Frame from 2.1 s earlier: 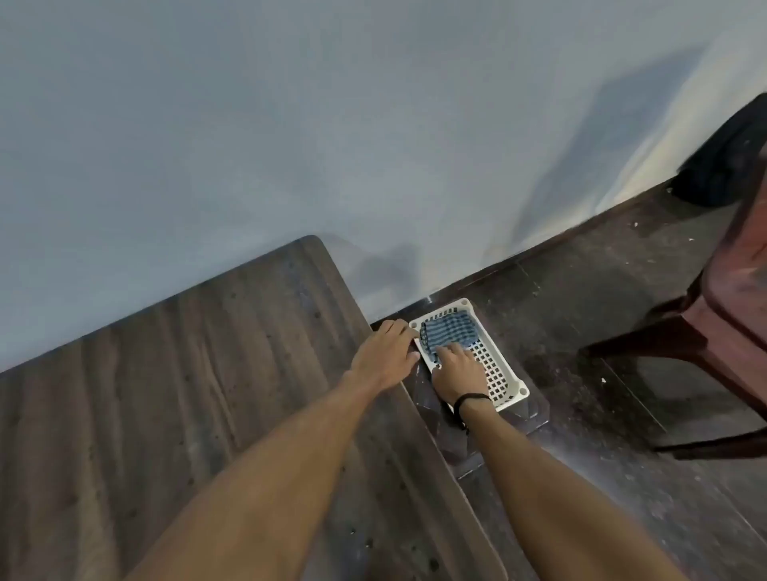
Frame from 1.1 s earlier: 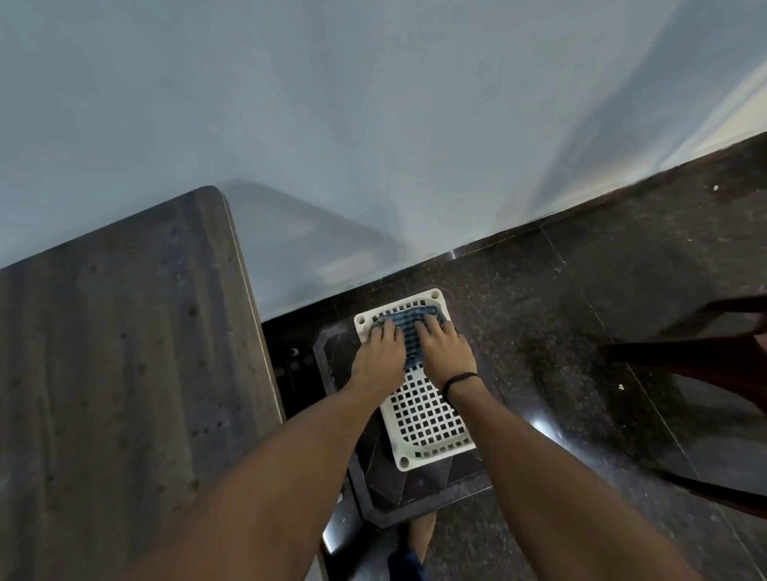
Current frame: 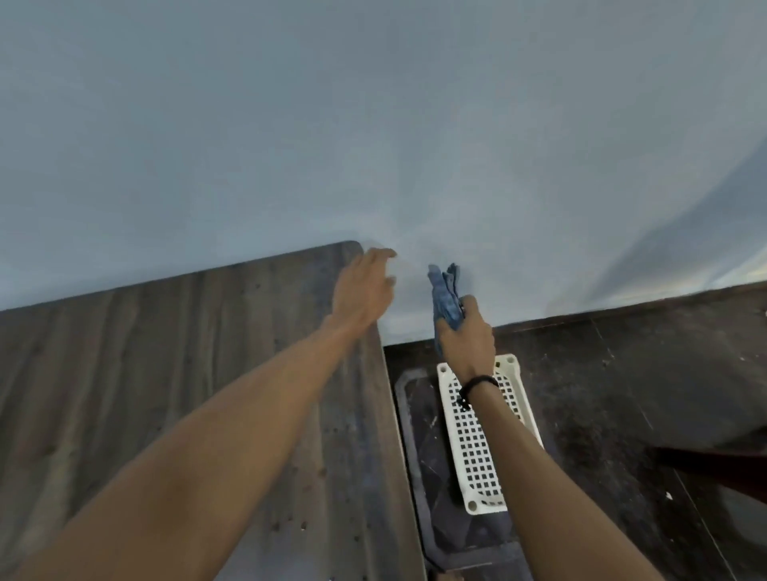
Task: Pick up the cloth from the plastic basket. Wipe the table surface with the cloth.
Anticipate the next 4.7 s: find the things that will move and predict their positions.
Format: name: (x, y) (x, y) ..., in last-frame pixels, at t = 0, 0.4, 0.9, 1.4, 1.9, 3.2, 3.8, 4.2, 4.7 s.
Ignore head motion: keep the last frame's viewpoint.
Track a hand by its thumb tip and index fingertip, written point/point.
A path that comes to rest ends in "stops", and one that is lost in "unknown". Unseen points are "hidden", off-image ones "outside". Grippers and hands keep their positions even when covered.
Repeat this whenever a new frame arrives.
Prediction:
blue checked cloth: (446, 302) (316, 324) (332, 322) (310, 311) (341, 292) (343, 249) (327, 286) (339, 320) (300, 361)
left hand: (391, 277)/(390, 252) (283, 327)/(268, 302) (268, 349)/(259, 313) (270, 356)/(262, 303) (262, 362)/(265, 297) stops
right hand: (441, 320)/(450, 315) (314, 355)/(329, 321) (323, 339)/(339, 308) (306, 331)/(319, 299) (330, 306)/(354, 280) (336, 261)/(351, 238) (319, 305)/(330, 277) (334, 333)/(346, 304) (300, 385)/(312, 351)

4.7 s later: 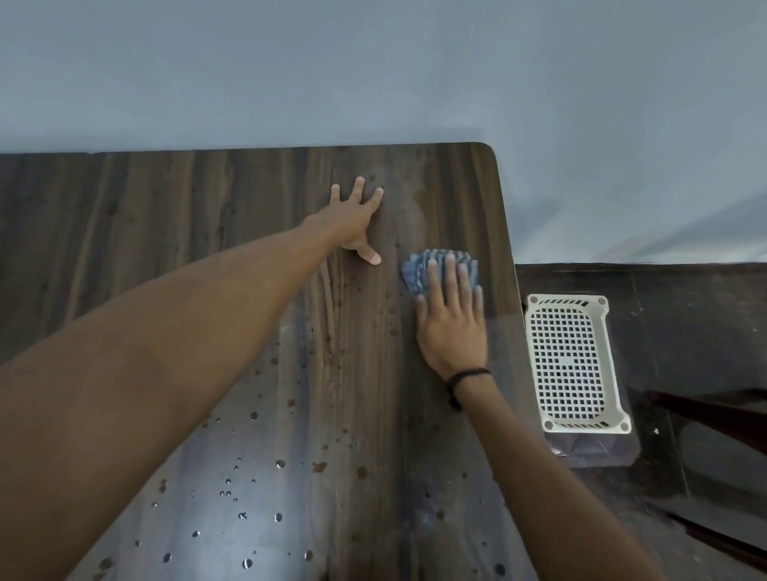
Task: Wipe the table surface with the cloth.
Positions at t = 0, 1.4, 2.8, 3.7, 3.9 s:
blue checked cloth: (439, 273) (500, 297) (493, 367) (463, 447) (502, 433)
left hand: (376, 267)/(377, 191) (377, 330)/(375, 237) (374, 442)/(370, 325) (374, 516)/(366, 393) (373, 545)/(363, 416)
right hand: (426, 297)/(440, 263) (480, 310)/(502, 279) (484, 393)/(484, 350) (461, 484)/(450, 435) (496, 457)/(492, 409)

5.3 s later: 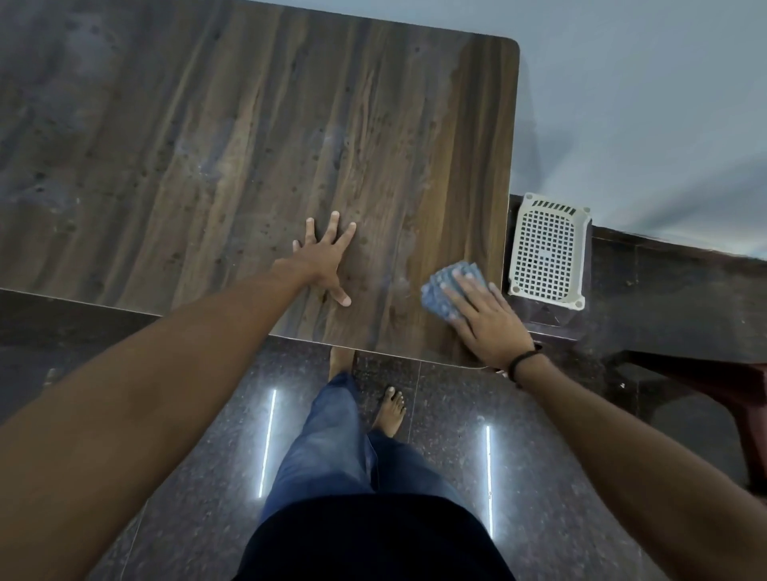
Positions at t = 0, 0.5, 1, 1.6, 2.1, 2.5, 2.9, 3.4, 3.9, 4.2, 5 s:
blue checked cloth: (452, 291) (406, 313) (394, 293) (387, 283) (389, 287) (394, 300) (422, 252) (413, 242) (390, 261) (389, 266) (434, 337)
left hand: (348, 309)/(350, 226) (342, 308)/(347, 228) (338, 308)/(346, 228) (337, 309)/(346, 229) (326, 306)/(347, 229) stops
right hand: (454, 308)/(449, 276) (412, 335)/(392, 312) (391, 323)/(380, 293) (394, 307)/(378, 279) (389, 317)/(377, 287) (402, 323)/(380, 299) (410, 276)/(410, 246) (415, 254)/(403, 236) (400, 271)/(382, 249) (398, 279)/(380, 255) (446, 359)/(424, 336)

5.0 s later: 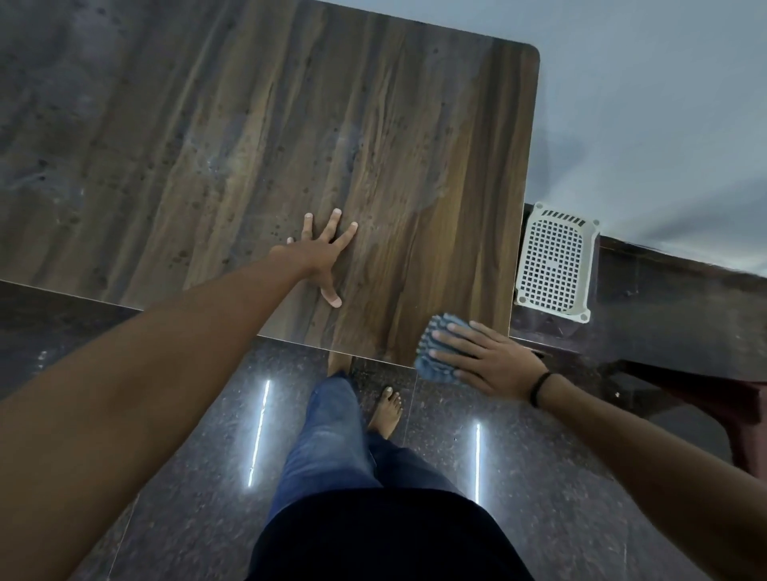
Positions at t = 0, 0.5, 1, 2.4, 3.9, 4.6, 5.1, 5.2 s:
blue checked cloth: (443, 349) (475, 293) (423, 214) (395, 196) (412, 132) (456, 96) (435, 87) (473, 69)
left hand: (335, 309)/(351, 225) (334, 309)/(352, 224) (328, 278)/(338, 197) (329, 245)/(350, 178) (357, 166)/(363, 100) (370, 132)/(384, 69) (378, 120)/(388, 56) (376, 114)/(384, 50)
right hand: (454, 372)/(433, 347) (478, 308)/(467, 277) (417, 229)/(410, 202) (398, 216)/(386, 192) (412, 153)/(404, 130) (455, 108)/(450, 86) (436, 104)/(429, 82) (466, 80)/(468, 59)

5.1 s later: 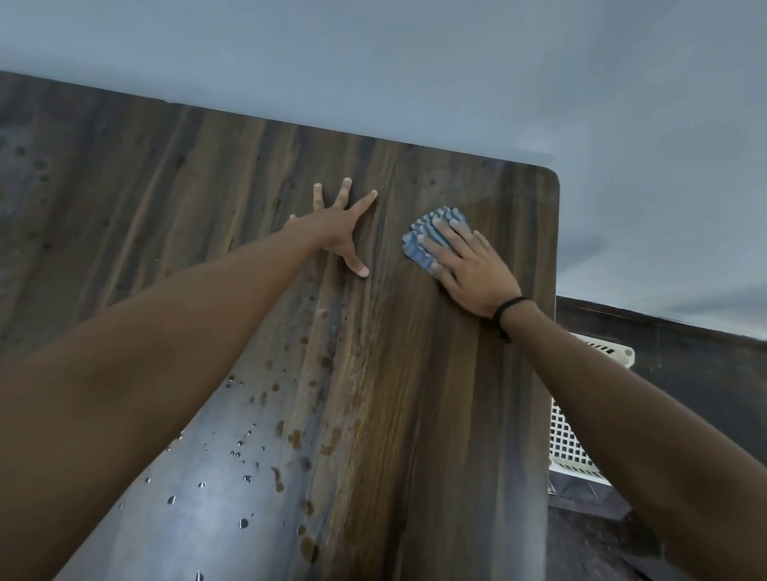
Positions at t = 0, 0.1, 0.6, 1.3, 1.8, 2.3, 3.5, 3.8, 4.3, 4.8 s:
blue checked cloth: (434, 238) (479, 212) (435, 219) (484, 174) (468, 181) (496, 185) (417, 205) (431, 170) (429, 181) (378, 238)
left hand: (363, 281)/(373, 194) (361, 272)/(368, 187) (358, 270)/(364, 184) (358, 271)/(365, 184) (358, 269)/(366, 182) (358, 270)/(365, 183) (358, 270)/(362, 183) (327, 282)/(327, 193) (327, 281)/(328, 192) (304, 286)/(321, 194)
right hand: (436, 261)/(425, 231) (472, 227)/(472, 197) (441, 241)/(425, 217) (466, 186)/(473, 160) (463, 196)/(465, 168) (481, 197)/(489, 170) (401, 226)/(406, 195) (406, 187)/(414, 159) (411, 198)/(419, 170) (384, 262)/(371, 233)

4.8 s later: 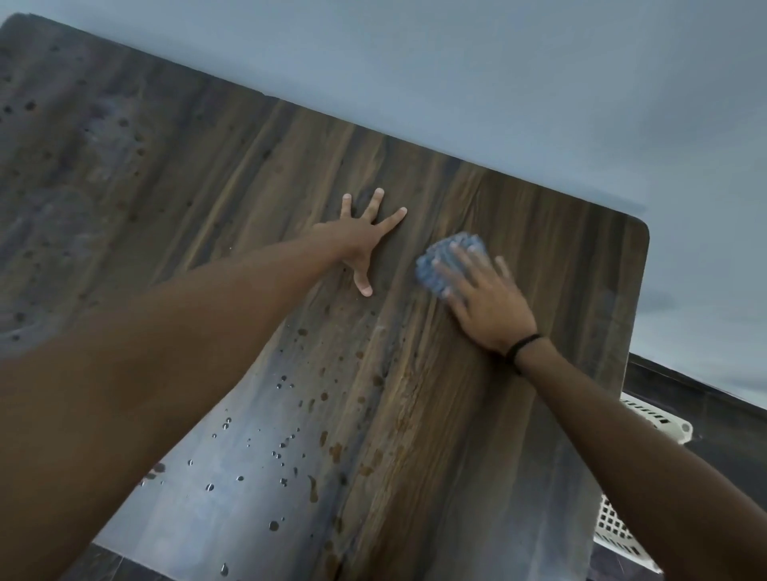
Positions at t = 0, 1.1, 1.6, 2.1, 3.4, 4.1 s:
blue checked cloth: (451, 265) (431, 273) (425, 289) (463, 285) (424, 291) (418, 295)
left hand: (367, 300)/(399, 210) (364, 300)/(402, 211) (350, 323)/(367, 231) (350, 323)/(368, 228) (351, 313)/(369, 221) (352, 312)/(368, 221)
right hand: (452, 290)/(443, 258) (430, 299)/(424, 266) (414, 314)/(417, 279) (450, 305)/(459, 274) (424, 315)/(416, 286) (417, 316)/(411, 281)

